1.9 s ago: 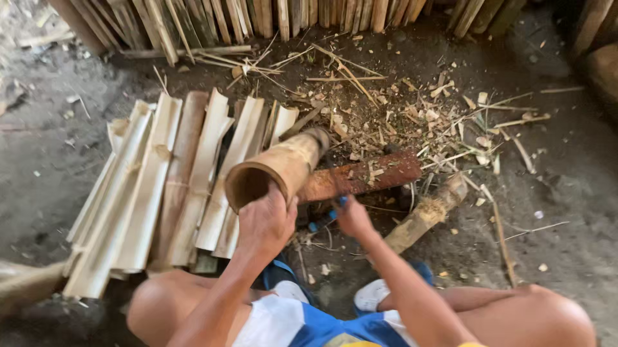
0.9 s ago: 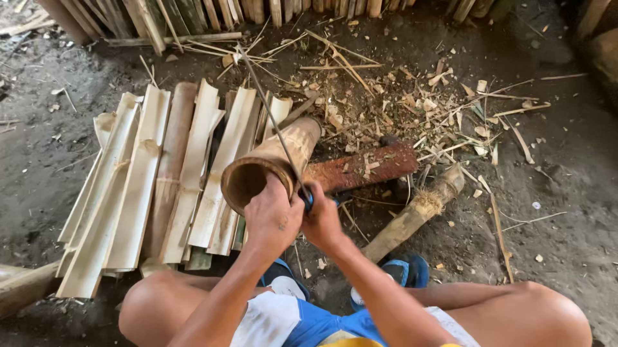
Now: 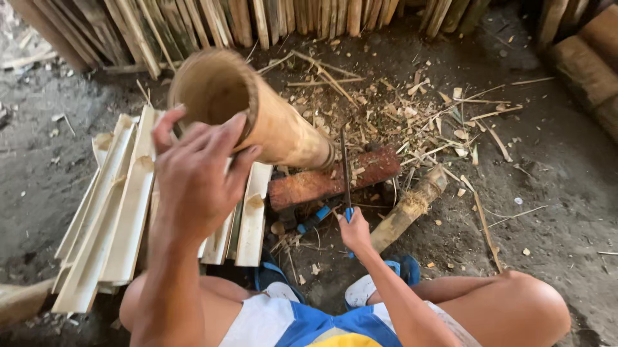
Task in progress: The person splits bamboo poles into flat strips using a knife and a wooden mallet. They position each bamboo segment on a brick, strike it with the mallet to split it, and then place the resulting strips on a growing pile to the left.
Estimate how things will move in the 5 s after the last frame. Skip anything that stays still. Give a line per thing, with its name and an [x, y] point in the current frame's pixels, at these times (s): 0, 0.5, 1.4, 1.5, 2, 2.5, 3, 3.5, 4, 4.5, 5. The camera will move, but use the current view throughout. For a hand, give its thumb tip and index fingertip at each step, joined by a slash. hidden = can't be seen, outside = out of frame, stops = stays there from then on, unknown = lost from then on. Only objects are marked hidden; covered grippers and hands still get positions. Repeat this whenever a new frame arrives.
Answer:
hollow bamboo segment: [266, 118] [229, 117] [214, 121] [214, 117] [217, 116] [210, 125] [215, 122] [214, 122] [202, 131] [214, 130] [190, 140]
blue-handled machete: [346, 183] [339, 183] [331, 162] [315, 158] [339, 183] [329, 169] [327, 170] [327, 179] [322, 180] [312, 175] [295, 173]
left hand: [258, 144]/[248, 119] [258, 138]/[178, 132] [249, 163]/[208, 135] [241, 164]/[217, 132] [256, 169]/[217, 135] [258, 162]/[211, 141] [272, 164]/[205, 148] [268, 156]/[199, 149] [264, 168]/[199, 164] [279, 167]/[203, 167] [256, 163]/[193, 169]
right hand: [339, 214]/[347, 215] [343, 221]/[352, 219] [339, 199]/[348, 190] [330, 203]/[338, 188] [343, 217]/[350, 216] [333, 204]/[342, 194] [337, 205]/[346, 200] [333, 205]/[341, 198] [328, 214]/[337, 207] [332, 218]/[339, 206] [323, 217]/[331, 203]

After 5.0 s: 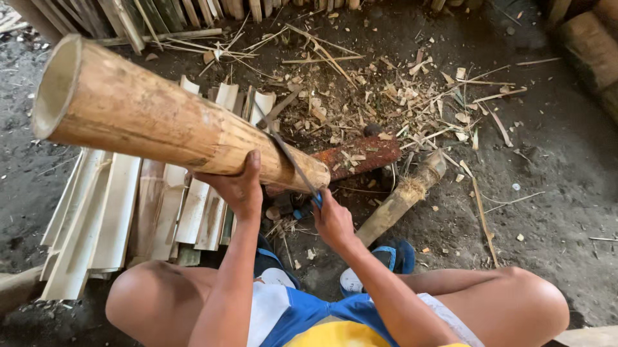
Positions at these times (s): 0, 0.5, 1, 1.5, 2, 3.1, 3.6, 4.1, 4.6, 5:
hollow bamboo segment: [183, 127] [183, 136] [190, 135] [219, 108] [198, 128] [236, 113] [212, 119] [194, 117] [218, 110] [198, 126]
blue-handled machete: [293, 162] [335, 176] [314, 163] [329, 171] [305, 163] [343, 172] [334, 174] [302, 155] [316, 154] [320, 166]
left hand: [253, 153]/[187, 158] [247, 168]/[204, 147] [262, 170]/[219, 153] [285, 158]/[227, 136] [272, 170]/[234, 151] [303, 170]/[264, 137] [264, 168]/[217, 133] [267, 158]/[216, 143] [289, 170]/[229, 143] [276, 161]/[207, 154]
right hand: [320, 208]/[328, 194] [338, 209]/[348, 206] [327, 204]/[334, 187] [340, 204]/[349, 193] [328, 205]/[335, 192] [344, 210]/[349, 209] [337, 207]/[345, 201] [317, 195]/[325, 181] [332, 195]/[341, 183] [326, 200]/[335, 193]

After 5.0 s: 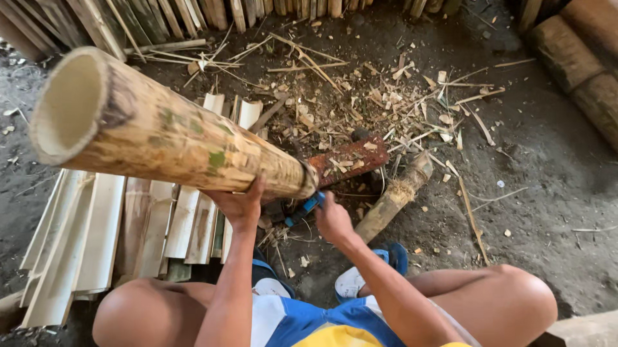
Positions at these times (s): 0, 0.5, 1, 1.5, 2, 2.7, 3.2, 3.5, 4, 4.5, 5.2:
hollow bamboo segment: [182, 141] [174, 147] [183, 140] [187, 146] [181, 145] [170, 146] [183, 134] [185, 135] [185, 132] [197, 125] [191, 137]
blue-handled machete: [309, 173] [321, 175] [318, 172] [318, 163] [320, 169] [302, 168] [304, 165] [324, 166] [326, 173] stops
left hand: [264, 173]/[193, 168] [251, 178]/[197, 165] [257, 178]/[203, 149] [253, 183]/[222, 154] [251, 188]/[189, 160] [228, 180]/[154, 174] [249, 171]/[175, 174] [251, 170]/[174, 168] [244, 179]/[193, 150] [252, 180]/[194, 153] [221, 189]/[199, 150]
right hand: [317, 208]/[325, 200] [323, 209]/[326, 209] [323, 204]/[331, 194] [325, 192]/[332, 185] [328, 202]/[337, 195] [313, 201]/[320, 191] [322, 206]/[326, 192] [331, 203]/[340, 196] [339, 205]/[344, 199] [338, 204]/[340, 192] [330, 210]/[339, 202]

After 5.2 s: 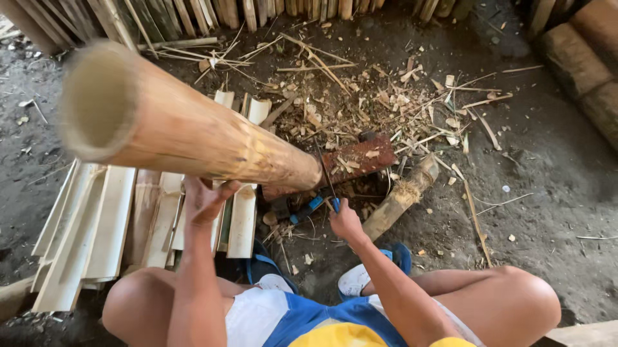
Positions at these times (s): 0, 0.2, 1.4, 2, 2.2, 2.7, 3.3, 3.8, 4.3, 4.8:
hollow bamboo segment: [201, 137] [197, 139] [184, 159] [198, 144] [193, 150] [201, 143] [197, 141] [248, 65] [299, 96] [297, 78]
blue-handled machete: [327, 179] [325, 182] [324, 180] [321, 177] [300, 173] [317, 181] [331, 177] [319, 122] [338, 146] [349, 143]
left hand: [229, 187]/[208, 150] [237, 187]/[212, 154] [250, 174]/[184, 178] [263, 183]/[189, 174] [259, 176]/[187, 175] [266, 168]/[192, 170] [256, 173]/[181, 165] [300, 116]/[206, 100] [302, 108]/[287, 80] [294, 59]/[293, 48]
right hand: [333, 214]/[342, 206] [331, 215]/[341, 201] [331, 210]/[339, 204] [326, 207]/[334, 197] [312, 210]/[318, 199] [326, 216]/[334, 203] [336, 210]/[344, 198] [330, 180]/[333, 171] [340, 189]/[345, 173] [363, 206]/[357, 186]

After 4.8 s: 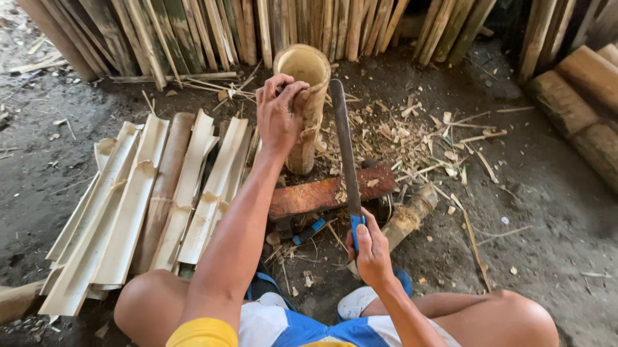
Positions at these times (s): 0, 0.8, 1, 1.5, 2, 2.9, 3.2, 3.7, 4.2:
hollow bamboo segment: [305, 111] [301, 113] [301, 112] [319, 64] stops
blue-handled machete: [349, 169] [331, 160] [329, 159] [322, 157] [316, 154] [320, 165] [310, 185] [272, 158] [278, 166]
wooden club mallet: [406, 221] [406, 221] [406, 221] [406, 221] [396, 230] [474, 24] [296, 78] outside [337, 15]
left hand: [304, 96]/[303, 87] [305, 95]/[300, 91] [293, 97]/[282, 89] [331, 222]/[343, 222] [327, 221]/[336, 214] [334, 223]/[345, 217] [329, 226]/[312, 208] [272, 186]/[263, 171] [279, 189]/[271, 179]
right hand: [360, 226]/[356, 209] [349, 218]/[345, 202] [346, 221]/[346, 206] [343, 220]/[345, 216] [374, 240]/[387, 246] [422, 64]/[500, 7] [364, 154]/[376, 89] [390, 72]/[430, 2] [357, 95]/[376, 15]

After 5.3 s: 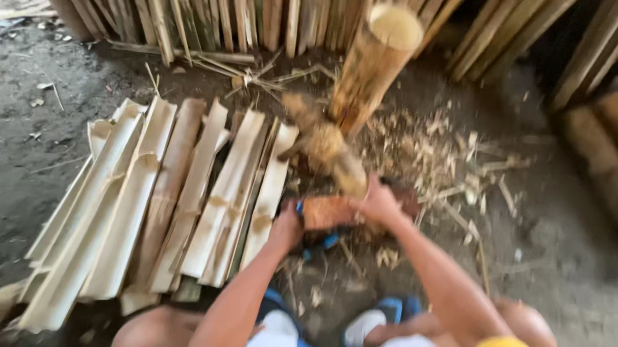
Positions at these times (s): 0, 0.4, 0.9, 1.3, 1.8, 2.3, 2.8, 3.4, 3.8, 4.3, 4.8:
hollow bamboo segment: [370, 72] [370, 72] [370, 72] [370, 72] [370, 72] [370, 72] [376, 59] [346, 119] [373, 120] [355, 135] [352, 126]
blue-handled machete: [300, 200] [298, 174] [300, 173] [293, 192] [298, 169] [279, 188] [286, 157] [280, 140] [280, 151] [304, 141] [334, 159]
wooden club mallet: [326, 147] [473, 61] [352, 103] [323, 158] [464, 80] [338, 186] [330, 259] stops
left hand: [299, 210]/[292, 198] [289, 190]/[283, 181] [284, 197]/[283, 193] [286, 201]/[283, 198] [278, 191]/[278, 190] [266, 210]/[259, 208] [282, 188]/[277, 190] [296, 176]/[295, 183] [293, 196]/[292, 205] [307, 210]/[308, 210] [323, 226]/[326, 218]
right hand: [346, 200]/[365, 168] [395, 123]/[432, 90] [362, 166]/[380, 157] [329, 192]/[349, 180] [362, 156]/[376, 137] [366, 225]/[382, 201] [406, 35]/[420, 8] [340, 138]/[345, 127] [369, 95]/[370, 91] [350, 124]/[359, 92] [383, 85]/[378, 60]

